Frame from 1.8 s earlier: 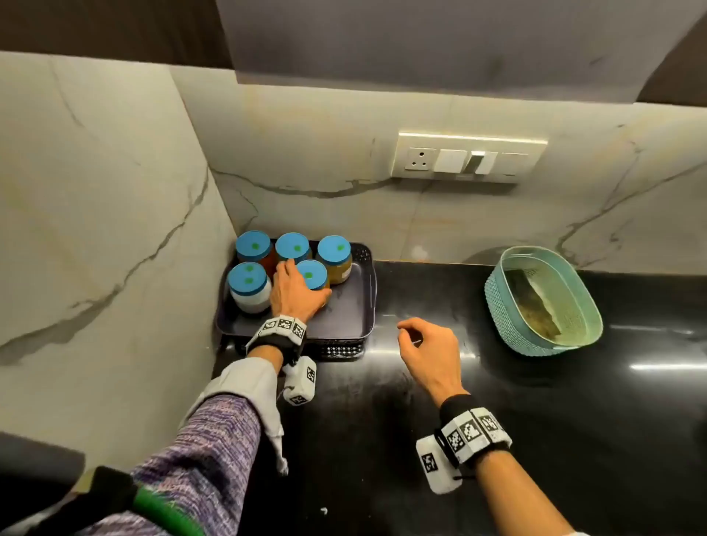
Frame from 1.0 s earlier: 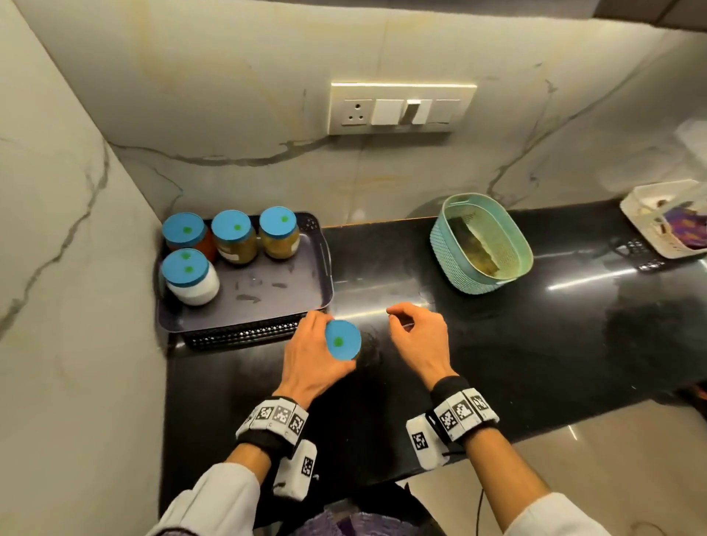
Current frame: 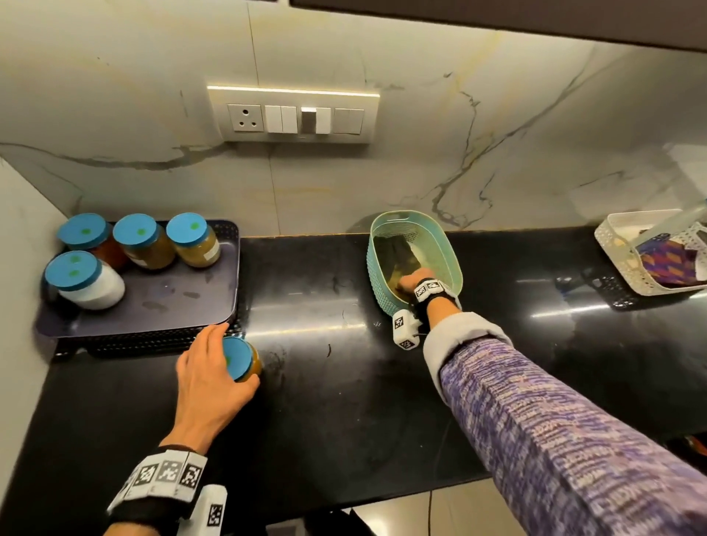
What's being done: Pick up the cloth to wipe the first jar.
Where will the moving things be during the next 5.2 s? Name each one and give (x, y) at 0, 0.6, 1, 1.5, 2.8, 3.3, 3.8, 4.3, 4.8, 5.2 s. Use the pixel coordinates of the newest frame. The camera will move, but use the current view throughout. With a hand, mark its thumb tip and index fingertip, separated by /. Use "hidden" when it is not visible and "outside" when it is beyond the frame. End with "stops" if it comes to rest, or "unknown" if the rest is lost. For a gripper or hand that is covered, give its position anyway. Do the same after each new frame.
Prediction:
blue-lidded jar of orange powder: (241, 359) (231, 363) (179, 397) (183, 370) (223, 367) (216, 364) (217, 362) (219, 363) stops
olive green cloth: (395, 260) (358, 298) (175, 397) (184, 455) (219, 390) (213, 379) (203, 380) (207, 381) (208, 392) (208, 385)
left hand: (257, 378)/(228, 328) (247, 372)/(229, 339) (174, 344)/(207, 352) (213, 364)/(233, 372) (240, 377)/(234, 343) (240, 386)/(235, 343) (238, 387)/(235, 342) (239, 384)/(233, 343) stops
right hand: (397, 283)/(404, 287) (380, 315)/(366, 286) (229, 389)/(234, 357) (231, 409)/(225, 396) (255, 415)/(228, 376) (252, 393)/(228, 352) (250, 395)/(224, 350) (255, 401)/(231, 352) (257, 415)/(233, 362) (257, 405)/(234, 355)

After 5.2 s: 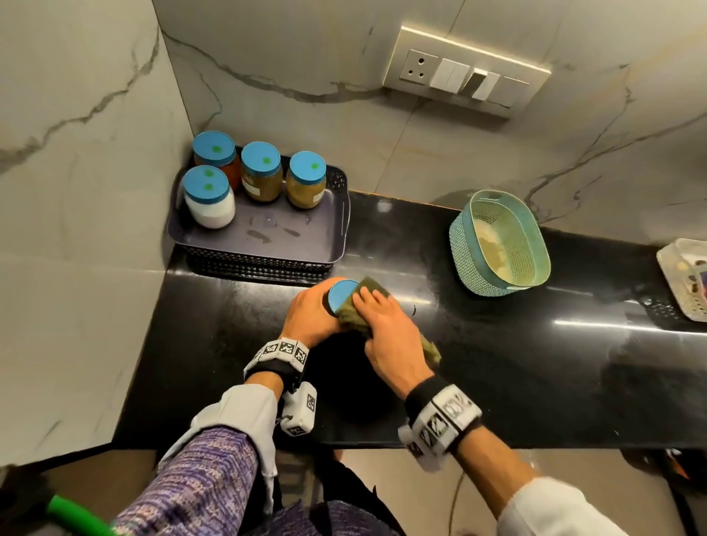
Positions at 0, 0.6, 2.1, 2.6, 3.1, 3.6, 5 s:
blue-lidded jar of orange powder: (341, 298) (345, 298) (337, 273) (320, 262) (298, 270) (280, 247) (311, 259)
olive green cloth: (368, 313) (352, 330) (386, 287) (381, 269) (361, 271) (312, 293) (385, 276)
left hand: (357, 317)/(351, 284) (349, 307)/(348, 285) (351, 260)/(360, 229) (324, 240)/(346, 204) (310, 243)/(332, 207) (292, 223)/(321, 213) (342, 217)/(360, 166)
right hand: (376, 343)/(357, 294) (358, 356)/(338, 305) (360, 283)/(371, 225) (366, 256)/(341, 243) (354, 255)/(336, 205) (319, 298)/(303, 216) (300, 286)/(353, 203)

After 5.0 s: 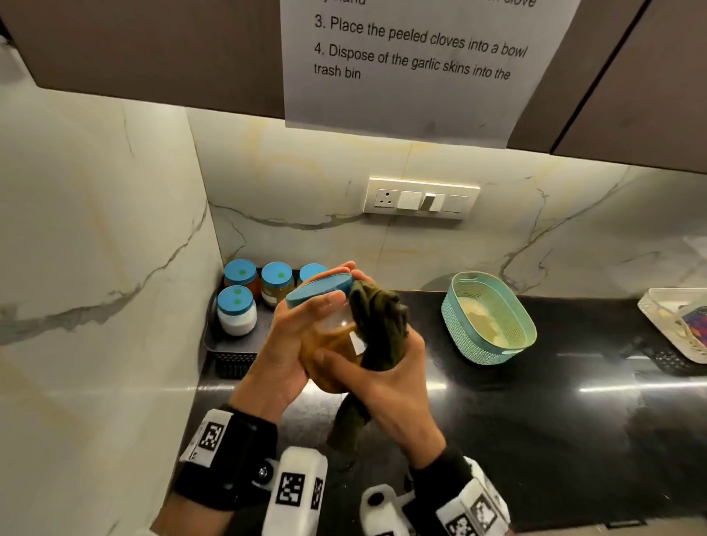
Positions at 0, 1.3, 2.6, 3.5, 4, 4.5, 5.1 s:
blue-lidded jar of orange powder: (328, 332) (318, 328) (328, 329) (333, 320) (336, 319) (334, 329) (328, 340)
olive green cloth: (378, 337) (353, 342) (378, 324) (375, 348) (385, 327) (366, 346) (364, 356)
left hand: (344, 300)/(352, 270) (333, 283)/(334, 277) (342, 293)/(332, 278) (352, 302)/(348, 280) (350, 319)/(337, 280) (357, 310)/(347, 288) (344, 300)/(360, 291)
right hand: (323, 352)/(350, 293) (351, 353)/(342, 286) (360, 317)/(343, 300) (335, 354)/(370, 289) (337, 351)/(361, 280) (321, 370)/(362, 291) (337, 358)/(360, 298)

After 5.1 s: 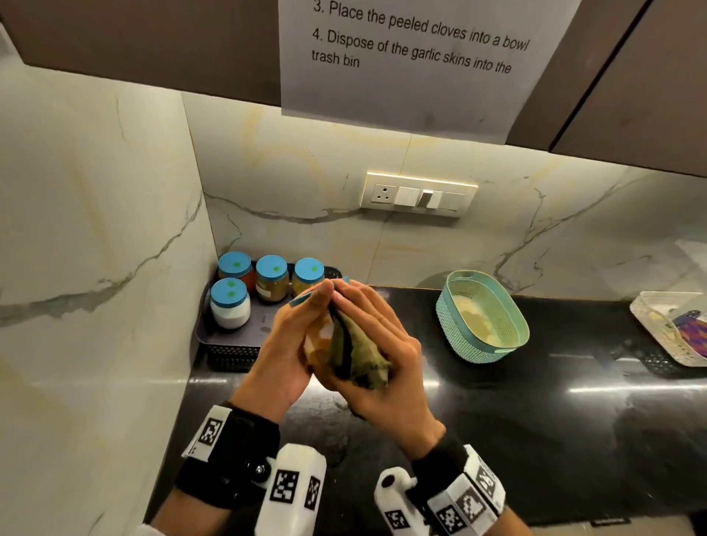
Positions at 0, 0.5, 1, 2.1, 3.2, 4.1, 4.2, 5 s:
blue-lidded jar of orange powder: (320, 335) (328, 328) (349, 338) (316, 331) (324, 313) (339, 315) (338, 308) (333, 298)
olive green cloth: (357, 351) (373, 327) (397, 343) (349, 355) (363, 339) (391, 326) (380, 325) (360, 363)
left hand: (337, 295)/(354, 286) (337, 290)/(344, 279) (329, 308)/(351, 295) (338, 272)/(347, 277) (345, 273)/(350, 267) (360, 280)/(357, 251) (355, 271)/(351, 250) (326, 252)/(344, 242)
right hand: (329, 353)/(354, 293) (325, 345)/(351, 278) (355, 351)/(366, 293) (317, 361)/(347, 295) (319, 349)/(351, 282) (327, 340)/(363, 274) (325, 334)/(367, 269) (347, 315)/(330, 287)

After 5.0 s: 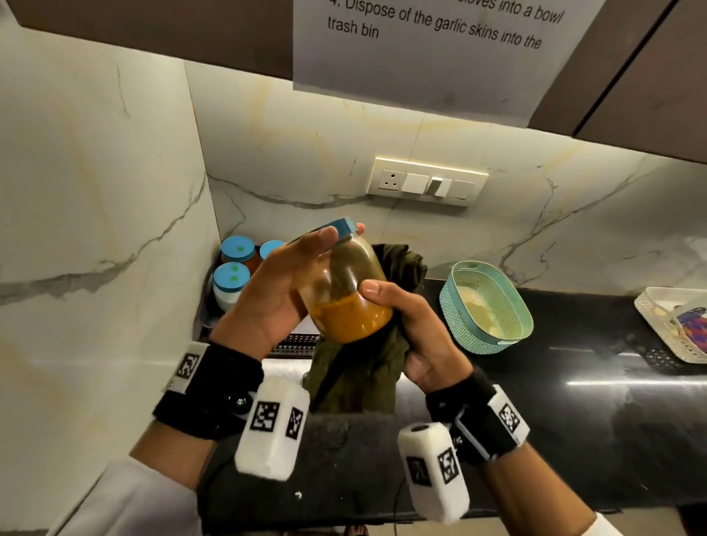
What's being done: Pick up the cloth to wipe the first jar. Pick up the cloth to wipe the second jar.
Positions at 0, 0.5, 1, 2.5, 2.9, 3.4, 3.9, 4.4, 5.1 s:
blue-lidded jar of orange powder: (341, 285) (311, 287) (320, 254) (371, 269) (424, 263) (442, 258) (442, 310) (427, 300) (430, 275)
olive green cloth: (368, 351) (348, 310) (365, 347) (388, 320) (427, 321) (448, 341) (488, 355) (472, 367) (464, 338)
left hand: (337, 236)/(353, 227) (338, 234)/(345, 245) (322, 213)/(312, 211) (381, 244)/(360, 230) (445, 248)/(408, 232) (466, 258)/(430, 229) (471, 322)/(438, 299) (454, 315)/(418, 293) (437, 283)/(409, 261)
right hand: (357, 302)/(338, 274) (309, 309)/(330, 265) (345, 338)/(342, 314) (419, 270)/(398, 256) (463, 276)/(441, 261) (476, 288)/(438, 291) (512, 318)/(492, 316) (495, 334)/(480, 331) (471, 313)/(467, 309)

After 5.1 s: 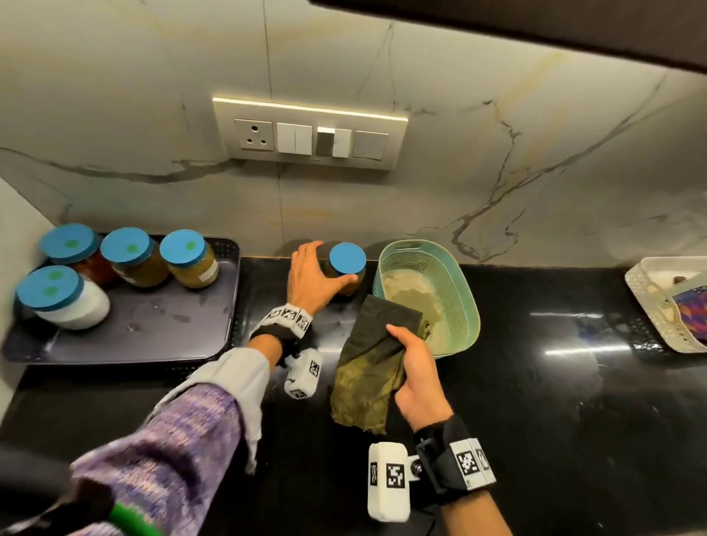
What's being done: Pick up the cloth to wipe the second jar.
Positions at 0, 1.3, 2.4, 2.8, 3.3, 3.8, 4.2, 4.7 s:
blue-lidded jar of orange powder: (346, 266) (332, 275) stops
olive green cloth: (371, 362) (242, 373) (201, 440) (185, 455) (197, 426) (210, 432) (214, 410) (99, 471)
blue-lidded jar of yellow-brown powder: (190, 259) (211, 372) (220, 398) (222, 398) (203, 411) (211, 411) (216, 407) (165, 398)
left hand: (354, 277)/(322, 247) (206, 405)/(176, 339) (197, 436)/(204, 395) (199, 433)/(203, 395) (200, 446)/(202, 394) (203, 451)/(203, 394) (202, 451)/(202, 394) (101, 423)/(151, 368)
right hand: (384, 328)/(380, 320) (242, 354)/(227, 336) (185, 485)/(170, 423) (179, 501)/(166, 434) (196, 471)/(184, 409) (218, 475)/(204, 409) (212, 442)/(205, 392) (115, 500)/(85, 430)

